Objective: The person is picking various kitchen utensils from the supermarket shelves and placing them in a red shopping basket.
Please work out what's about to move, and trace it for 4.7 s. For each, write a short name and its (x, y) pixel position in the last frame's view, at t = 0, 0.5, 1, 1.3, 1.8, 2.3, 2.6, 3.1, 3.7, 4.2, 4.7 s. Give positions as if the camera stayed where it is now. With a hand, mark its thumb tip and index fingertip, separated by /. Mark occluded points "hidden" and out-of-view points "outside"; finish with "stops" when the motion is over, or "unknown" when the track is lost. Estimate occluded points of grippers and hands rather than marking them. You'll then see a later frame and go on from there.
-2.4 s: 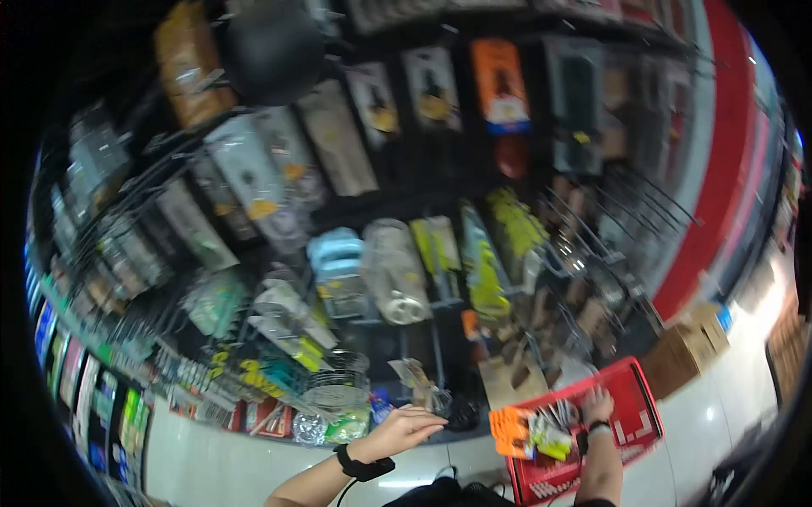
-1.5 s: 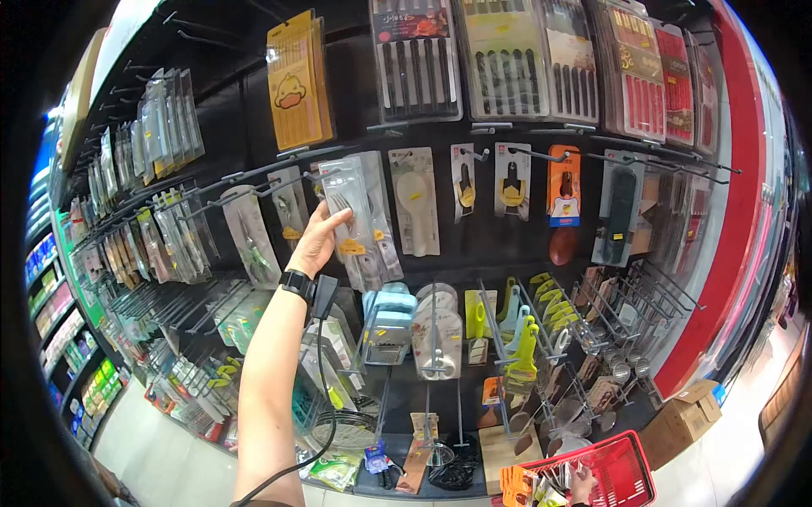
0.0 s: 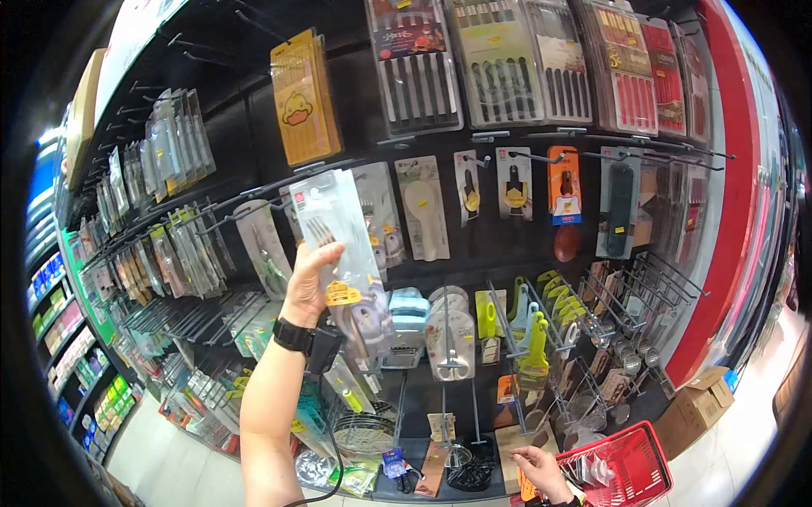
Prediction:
bunch of packaged forks: (343, 266) (402, 330) (593, 471) (616, 483) outside outside outside outside outside outside outside
bunch of green and blue graters: (534, 342) (534, 342) (534, 342) (534, 342) (534, 342) (534, 342) (534, 342) (534, 342) (534, 342) (538, 354) (558, 386)
left hand: (335, 247)/(338, 228) (444, 381)/(425, 338) (608, 477)/(625, 465) (627, 490)/(645, 479) outside/(623, 491) outside outside (550, 485)/(554, 479) (545, 357)/(516, 323) (550, 347)/(534, 327) (573, 381)/(559, 363)
right hand: (516, 455)/(512, 449) (527, 446)/(528, 428) (656, 475)/(636, 466) (658, 489)/(660, 482) (621, 503)/(630, 501) outside outside/(568, 504) (541, 502)/(549, 505) (553, 505)/(568, 500) outside (582, 497)/(587, 493)

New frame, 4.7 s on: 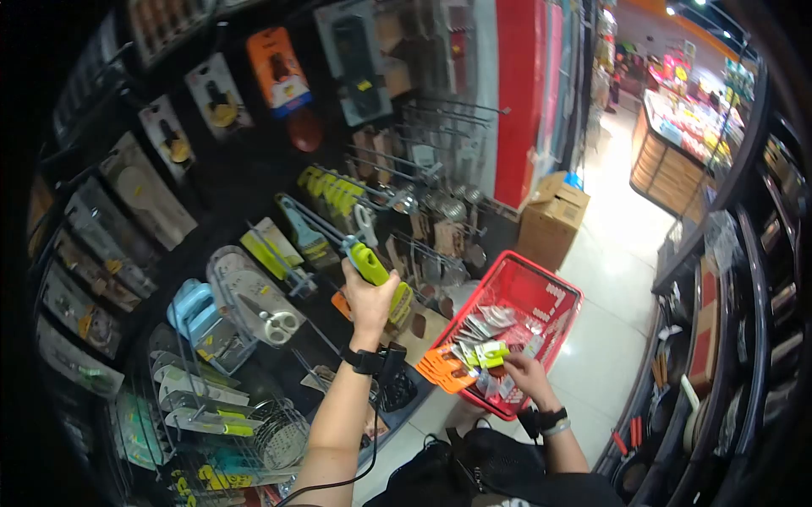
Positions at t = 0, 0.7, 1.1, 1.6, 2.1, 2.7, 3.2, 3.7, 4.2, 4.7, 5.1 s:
bunch of packaged forks: (520, 365) (520, 365) (520, 365) (520, 365) (520, 365) (520, 365) (514, 364) (489, 381) stops
bunch of green and blue graters: (382, 281) (535, 336) (524, 287) (505, 279) (502, 284) stops
light blue handled grater: (306, 233) (306, 233) (306, 233) (306, 233) (306, 233) (306, 233) (306, 233) (306, 233) (306, 233) (304, 226) (331, 237)
left hand: (393, 269)/(364, 259) (521, 358)/(524, 326) (482, 373)/(480, 360) (444, 394)/(439, 385) (443, 393)/(439, 386) (444, 391)/(440, 384) (452, 398)/(448, 388) (458, 402)/(455, 391) (340, 304)/(333, 293) (300, 223)/(285, 217) (322, 232)/(320, 228)
right hand: (504, 362)/(504, 355) (536, 315)/(537, 310) (522, 273)/(524, 264) (501, 265)/(505, 258) (497, 271)/(500, 262) (527, 288)/(531, 287) (526, 342)/(526, 338) (493, 382)/(491, 378) (515, 380)/(515, 371) (517, 394)/(517, 382) (508, 386)/(506, 376)

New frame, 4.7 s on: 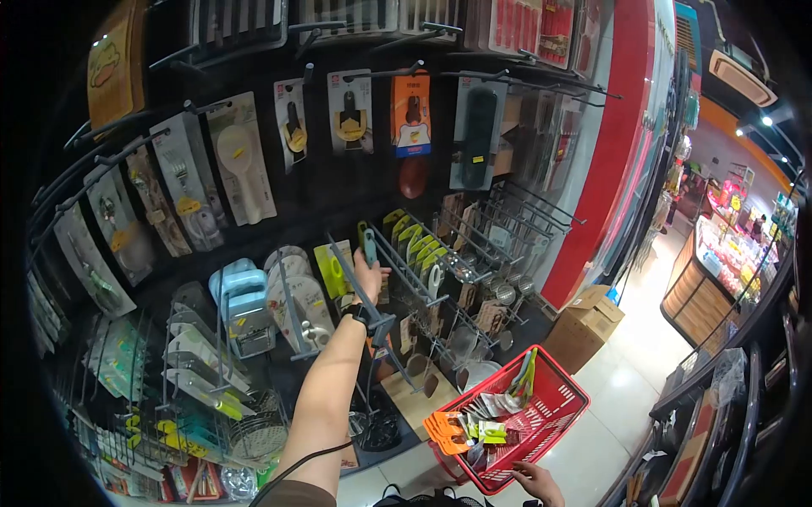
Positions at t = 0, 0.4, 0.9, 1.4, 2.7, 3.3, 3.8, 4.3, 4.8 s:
light blue handled grater: (373, 260) (396, 280) (446, 352) (533, 412) (531, 383) stops
left hand: (375, 258)/(361, 245) (394, 274)/(392, 270) (469, 354)/(462, 347) (532, 430)/(538, 418) (346, 307)/(334, 286) (341, 278)/(326, 259) (347, 260)/(333, 243) (296, 324)/(276, 314) (286, 295)/(264, 286)
right hand: (511, 470)/(513, 461) (507, 462)/(508, 453) (516, 429)/(523, 407) (560, 409)/(565, 408) (522, 392)/(520, 389) (516, 435)/(511, 432) (509, 440)/(505, 436) (503, 436)/(500, 432) (477, 439)/(473, 434)

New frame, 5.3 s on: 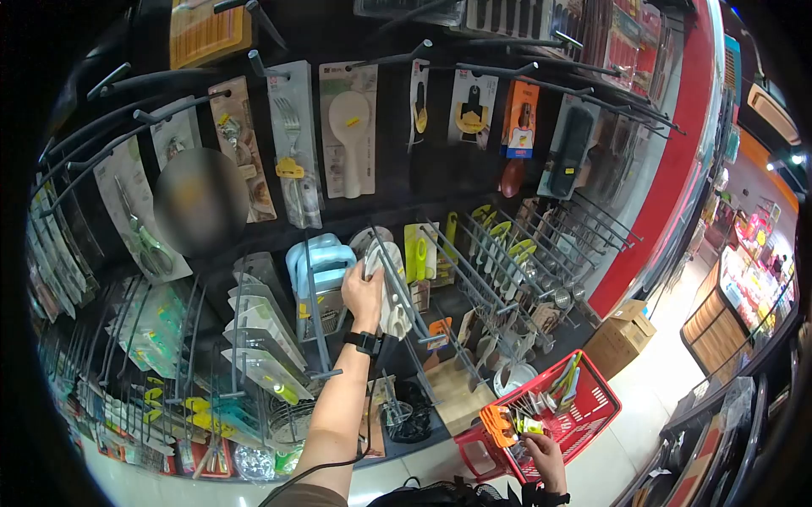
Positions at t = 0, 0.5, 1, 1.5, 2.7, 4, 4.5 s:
packaged white kitchen scissors: (390, 289) (386, 303) (417, 373) (513, 433) (586, 415) (575, 428) (578, 426)
left hand: (378, 266)/(364, 259) (378, 272)/(368, 263) (414, 350)/(407, 345) (522, 424)/(523, 416) (512, 433)/(510, 425) (310, 399)/(282, 396) (263, 363)/(234, 336)
right hand: (528, 440)/(524, 436) (512, 443)/(509, 438) (511, 433)/(509, 428) (551, 440)/(561, 416) (602, 410)/(607, 412) (589, 424)/(612, 422) (543, 413)/(559, 395)

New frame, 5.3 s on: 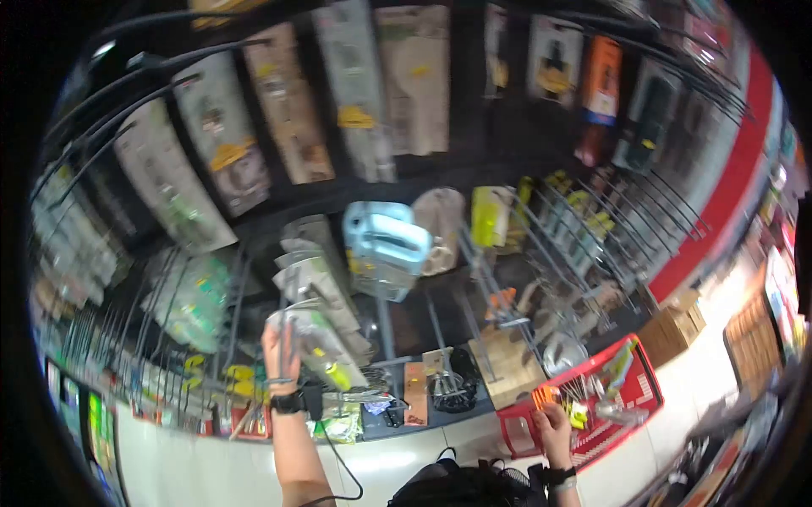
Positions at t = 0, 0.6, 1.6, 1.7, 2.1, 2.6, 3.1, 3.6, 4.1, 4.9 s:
packaged green-handled knives: (318, 349) (307, 396) (620, 419) (637, 419) (628, 424) (605, 436) (586, 444) stops
left hand: (282, 326)/(281, 315) (260, 374)/(251, 358) (639, 398)/(645, 386) (618, 401)/(622, 395) (573, 411)/(574, 409) (559, 421)/(559, 414) (545, 422)/(543, 415) (494, 393)/(493, 388) (389, 289)/(360, 273) (297, 273)/(294, 259)
right hand: (541, 410)/(544, 403) (529, 411)/(527, 404) (665, 418)/(665, 412) (672, 422)/(672, 418) (654, 427)/(656, 423) (631, 441)/(631, 443) (598, 452)/(598, 457) (603, 443)/(609, 452) (611, 428)/(613, 431) (591, 427)/(592, 429)

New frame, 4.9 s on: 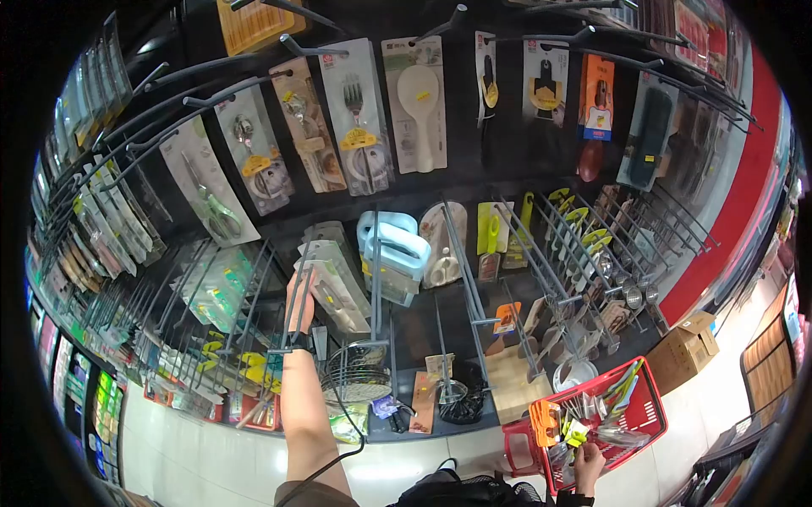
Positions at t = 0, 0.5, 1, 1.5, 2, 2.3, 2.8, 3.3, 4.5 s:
packaged dark-handled knife: (332, 289) (330, 296) (330, 315) (319, 391) (546, 461) (619, 451) stops
left hand: (310, 271)/(309, 258) (311, 276)/(303, 278) (309, 305)/(303, 289) (282, 360)/(281, 346) (567, 450)/(567, 445) (589, 440)/(593, 434) (533, 445)/(534, 440) (525, 448)/(525, 444) (505, 448)/(504, 441)
right hand: (581, 444)/(582, 447) (576, 448)/(577, 449) (581, 457)/(582, 453) (578, 454)/(578, 448) (585, 477)/(589, 459) (644, 462)/(635, 468) (632, 457)/(627, 465) (649, 455)/(655, 452) (576, 420)/(581, 426)

